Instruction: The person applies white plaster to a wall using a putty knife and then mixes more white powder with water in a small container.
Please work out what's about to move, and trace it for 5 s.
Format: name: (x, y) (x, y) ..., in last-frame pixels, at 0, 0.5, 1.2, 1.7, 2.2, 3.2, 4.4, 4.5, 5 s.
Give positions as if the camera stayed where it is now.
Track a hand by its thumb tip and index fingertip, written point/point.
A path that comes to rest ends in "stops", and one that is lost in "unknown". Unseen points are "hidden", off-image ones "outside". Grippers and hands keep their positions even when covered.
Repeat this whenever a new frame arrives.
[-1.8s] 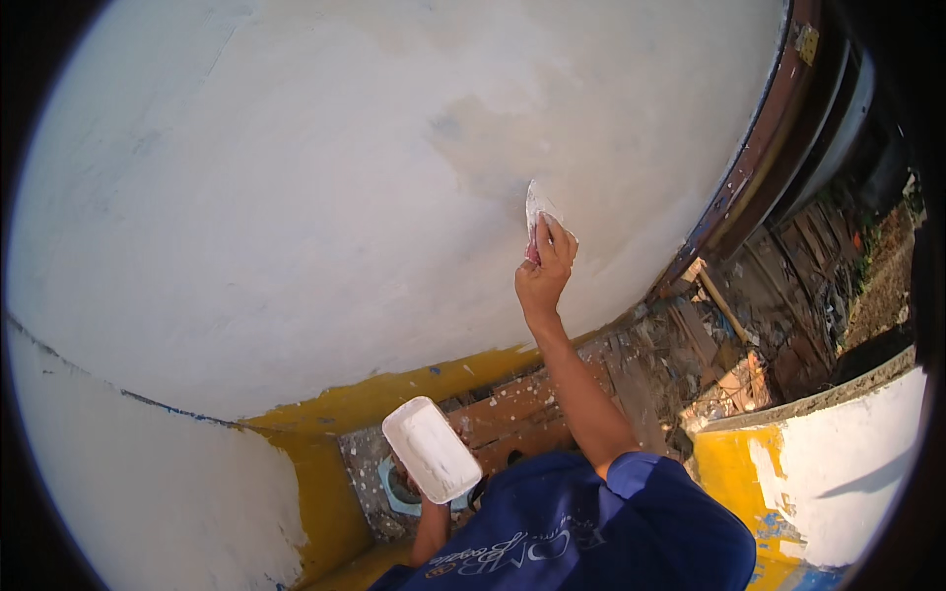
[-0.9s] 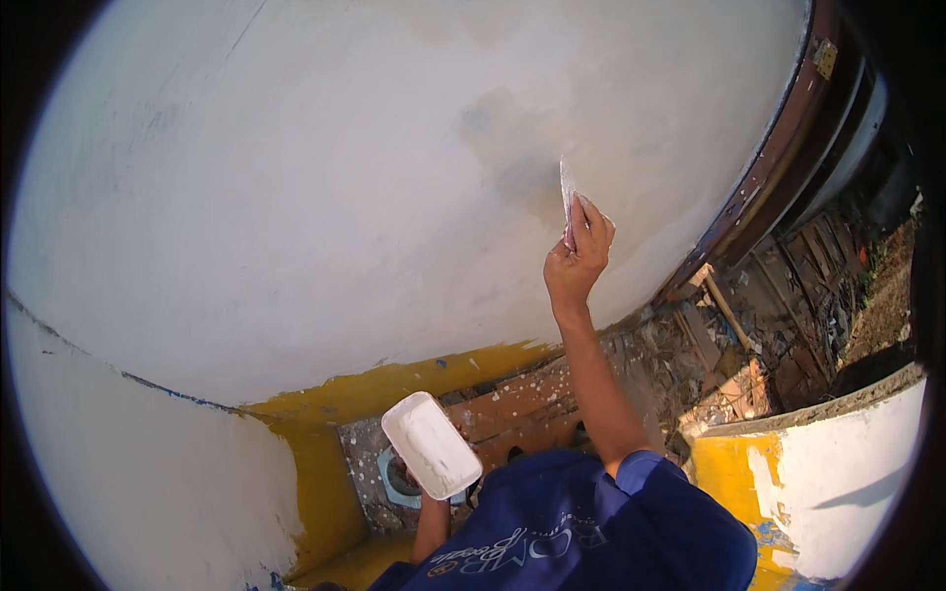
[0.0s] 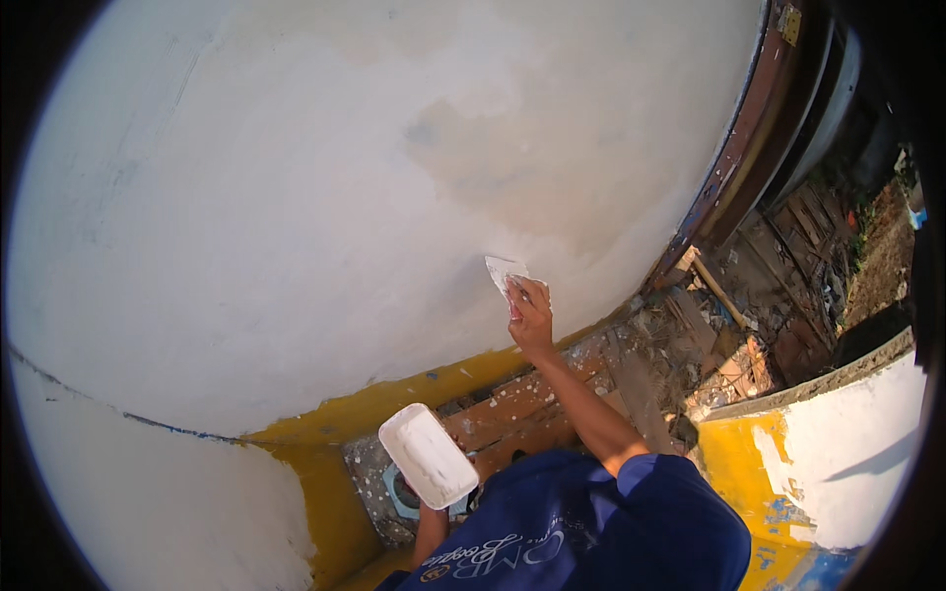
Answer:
white rectangular plastic tray: (429, 455) (430, 459) (430, 452) (434, 452) (430, 454) (453, 450) (513, 583) (514, 589) (524, 587)
red-handled putty knife: (511, 284) (555, 191) (495, 239) (487, 247) (562, 217) (477, 410) outside (495, 584) (504, 586)
left hand: (399, 469)/(434, 431) (406, 463)/(441, 434) (398, 466)/(434, 429) (404, 461)/(440, 428) (414, 451)/(443, 430) (420, 467)/(435, 437) outside/(508, 590) outside outside
right hand: (521, 302)/(512, 275) (555, 225)/(548, 189) (507, 273)/(487, 234) (493, 277)/(475, 240) (564, 248)/(555, 216) (482, 405)/(478, 399) outside outside outside

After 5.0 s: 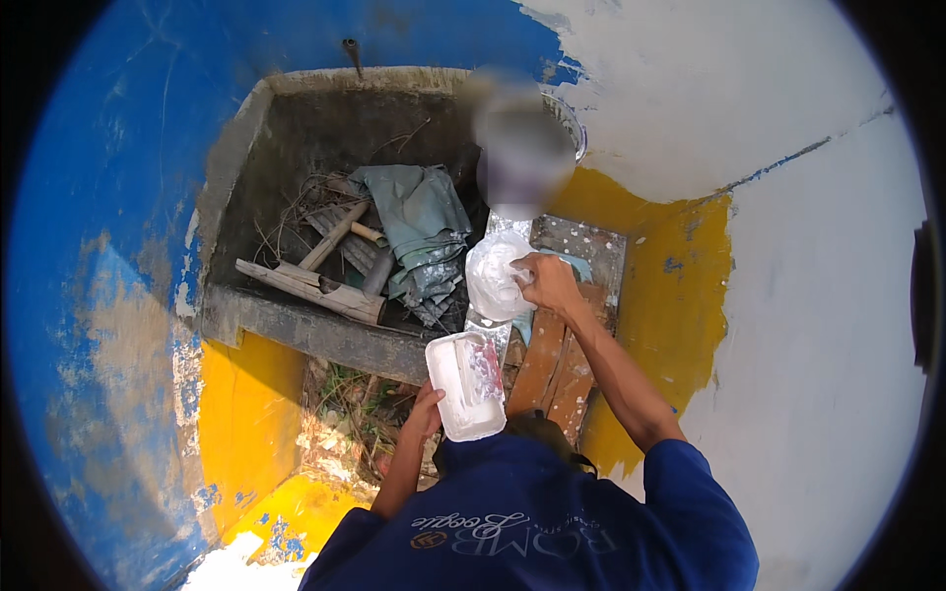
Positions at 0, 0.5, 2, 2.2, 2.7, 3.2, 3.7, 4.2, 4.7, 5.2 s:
white rectangular plastic tray: (464, 387) (468, 388) (477, 252) (499, 235) (528, 242) (524, 245) (522, 244) (509, 241) (496, 246) (474, 301)
red-handled putty knife: (479, 369) (482, 368) (494, 234) (521, 223) (554, 233) (549, 233) (546, 232) (532, 230) (516, 232) (489, 280)
clear plastic cup: hidden hidden (545, 128) (549, 116) (555, 139) (551, 147) (544, 145) (540, 143) (538, 122) (531, 153)
left hand: (444, 392)/(452, 368) (443, 397)/(450, 374) (444, 254)/(461, 244) (464, 226)/(485, 220) (492, 225)/(517, 221) (486, 230)/(511, 222) (486, 229)/(513, 223) (474, 228)/(500, 223) (462, 237)/(484, 229) (445, 316)/(453, 282)
right hand: (522, 272)/(516, 260) (533, 173)/(531, 165) (561, 117)/(558, 116) (567, 104)/(560, 94) (572, 130)/(559, 106) (570, 136)/(556, 110) (566, 138)/(556, 115) (556, 139)/(543, 120) (554, 110)/(548, 100) (543, 149)/(544, 143)

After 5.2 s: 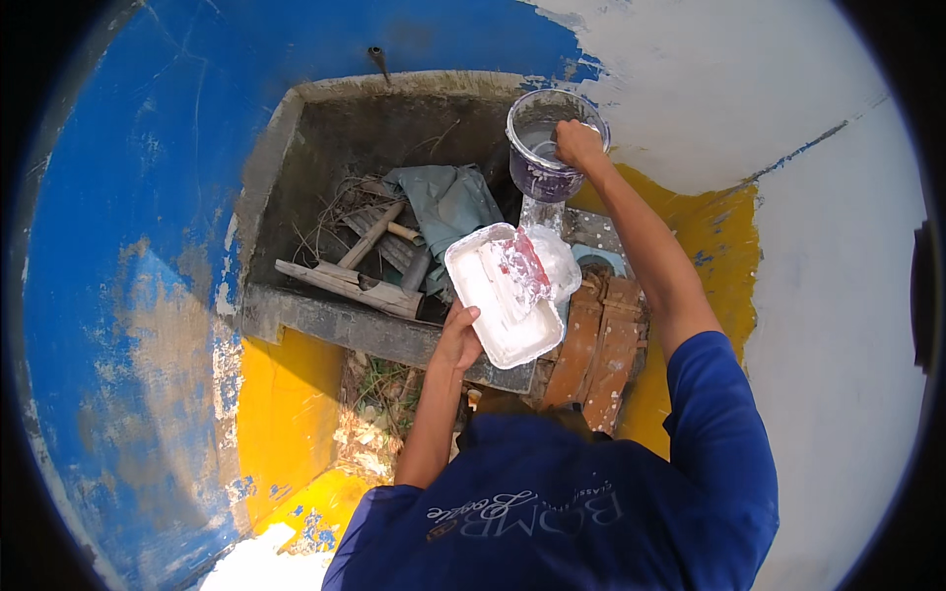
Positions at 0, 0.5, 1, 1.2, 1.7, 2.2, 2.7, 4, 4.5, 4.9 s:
white rectangular plastic tray: (503, 295) (500, 337) (536, 356) (548, 367) (577, 381) (610, 387) (536, 387) (472, 385) (478, 388) (482, 380)
red-handled putty knife: (516, 275) (508, 313) (525, 357) (532, 363) (587, 377) (615, 391) (553, 377) (485, 370) (488, 373) (493, 365)
left hand: (475, 310)/(482, 278) (488, 355)/(477, 316) (519, 379)/(502, 330) (529, 389)/(515, 340) (563, 403)/(558, 353) (595, 404)/(586, 355) (513, 405)/(517, 364) (452, 405)/(452, 369) (457, 408)/(458, 373) (461, 399)/(462, 365)
right hand: (559, 146)/(561, 140) (514, 320)/(525, 294) (526, 363)/(533, 355) (532, 373)/(541, 365) (594, 389)/(596, 382) (621, 400)/(622, 395) (576, 349)/(582, 337) (533, 285)/(521, 281) (543, 292)/(536, 286) (537, 293)/(536, 284)

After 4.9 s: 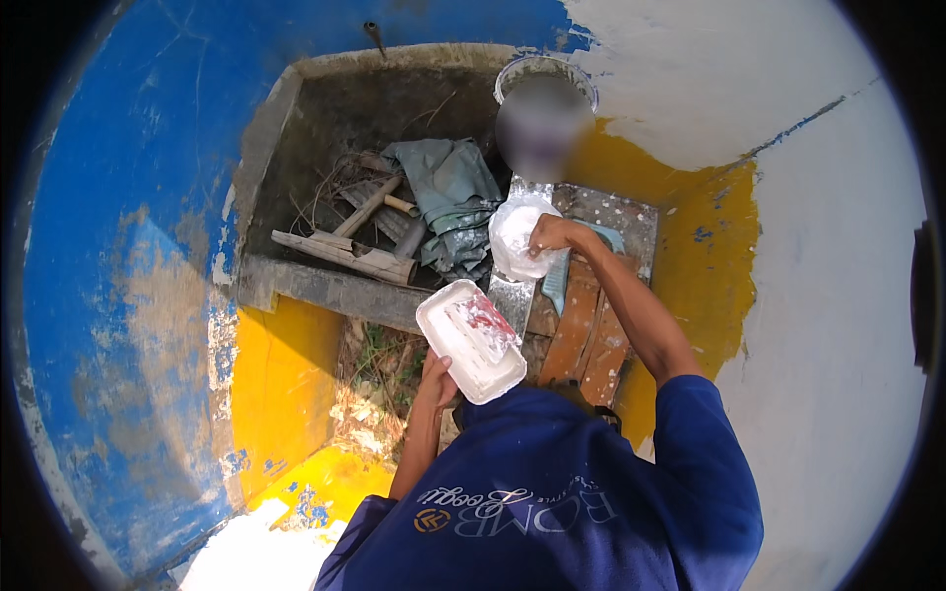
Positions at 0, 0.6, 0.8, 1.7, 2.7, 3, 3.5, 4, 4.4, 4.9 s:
white rectangular plastic tray: (471, 341) (492, 307) (502, 297) (484, 311) (485, 316) (487, 316) (493, 314) (495, 310) (491, 302) (483, 290)
red-handled putty knife: (483, 327) (506, 289) (515, 280) (495, 296) (496, 302) (498, 302) (505, 298) (509, 296) (502, 288) (490, 262)
powder-coated plastic scoop cup: (520, 236) (528, 214) (512, 229) (532, 219) (548, 214) (541, 203) (522, 229) (516, 241) (513, 237) (509, 285)
left hand: (449, 359)/(453, 326) (471, 318)/(472, 291) (482, 305)/(480, 276) (467, 329)/(464, 298) (467, 332)/(463, 303) (471, 330)/(467, 303) (478, 329)/(468, 301) (478, 323)/(471, 297) (472, 319)/(467, 289) (473, 311)/(462, 276)
right hand: (531, 258)/(530, 249) (532, 214)/(535, 213) (516, 258)/(520, 237) (533, 223)/(541, 212) (549, 210)/(543, 215) (543, 214)/(543, 206) (522, 244)/(523, 240) (519, 236)/(529, 235) (523, 234)/(528, 230) (513, 313)/(501, 294)

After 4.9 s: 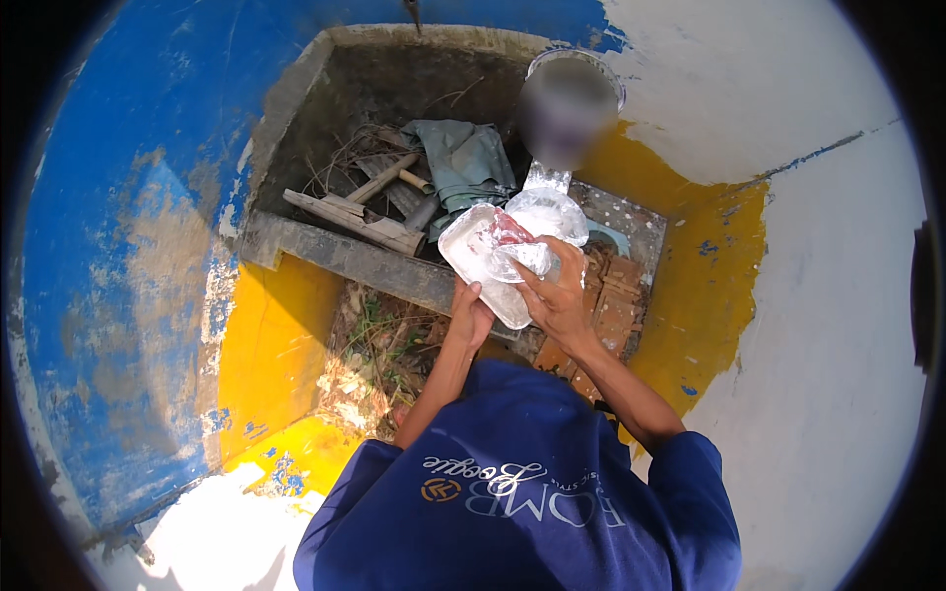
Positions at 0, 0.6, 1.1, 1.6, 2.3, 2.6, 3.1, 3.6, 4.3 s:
white rectangular plastic tray: (492, 266) (494, 272) (469, 296) (566, 310) (668, 434) (667, 461) (675, 449) (674, 430) (672, 415)
red-handled putty knife: (503, 239) (491, 241) (485, 279) (599, 295) (697, 455) (680, 468) (704, 462) (699, 435) (683, 419)
powder-coated plastic scoop cup: (522, 260) (519, 252) (549, 215) hidden hidden hidden hidden hidden hidden
left hand: (481, 285)/(472, 250) (474, 291)/(467, 254) (445, 310)/(451, 281) (542, 309)/(557, 288) (663, 436)/(672, 414) (665, 462)/(672, 440) (676, 448)/(680, 427) (674, 426)/(680, 406) (668, 409)/(677, 387)
right hand: (522, 289)/(513, 267) (531, 248)/(529, 236) (556, 215)/(567, 208) (607, 310)/(619, 291) (695, 462)/(695, 460) (678, 478)/(678, 477) (699, 466)/(699, 468) (698, 439)/(698, 440) (682, 424)/(680, 428)

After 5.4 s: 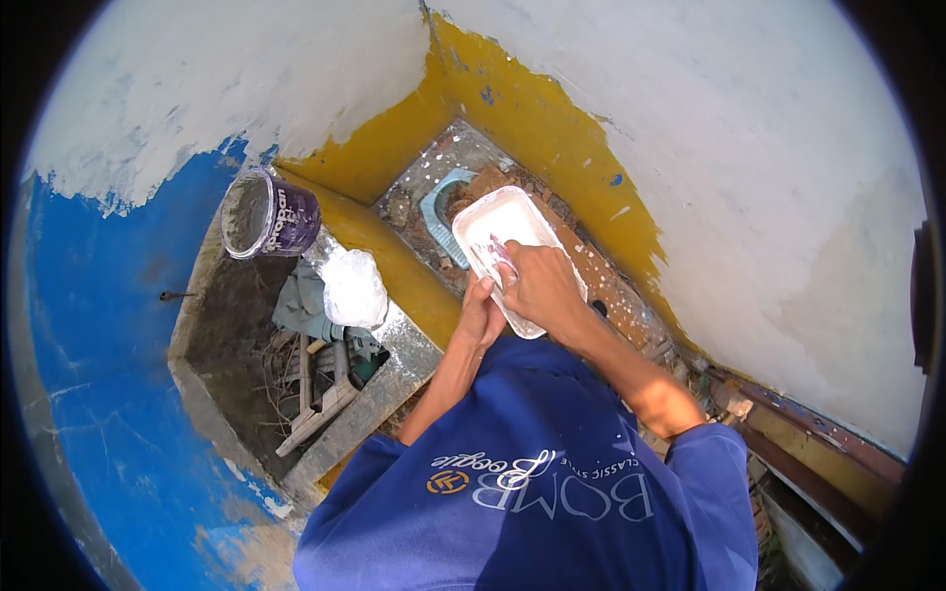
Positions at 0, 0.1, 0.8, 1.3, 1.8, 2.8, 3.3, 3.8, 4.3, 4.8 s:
red-handled putty knife: (500, 259) (505, 254) (518, 261) (505, 259) (506, 262) (513, 241) (493, 246) (523, 228) (506, 244) (507, 234)
right hand: (504, 268)/(512, 262) (511, 261)/(519, 254) (522, 269)/(531, 264) (511, 269)/(522, 263) (515, 270)/(525, 263) (512, 255)/(524, 250) (498, 252)/(510, 246) (525, 233)/(530, 230) (507, 254)/(518, 249) (511, 246)/(522, 240)

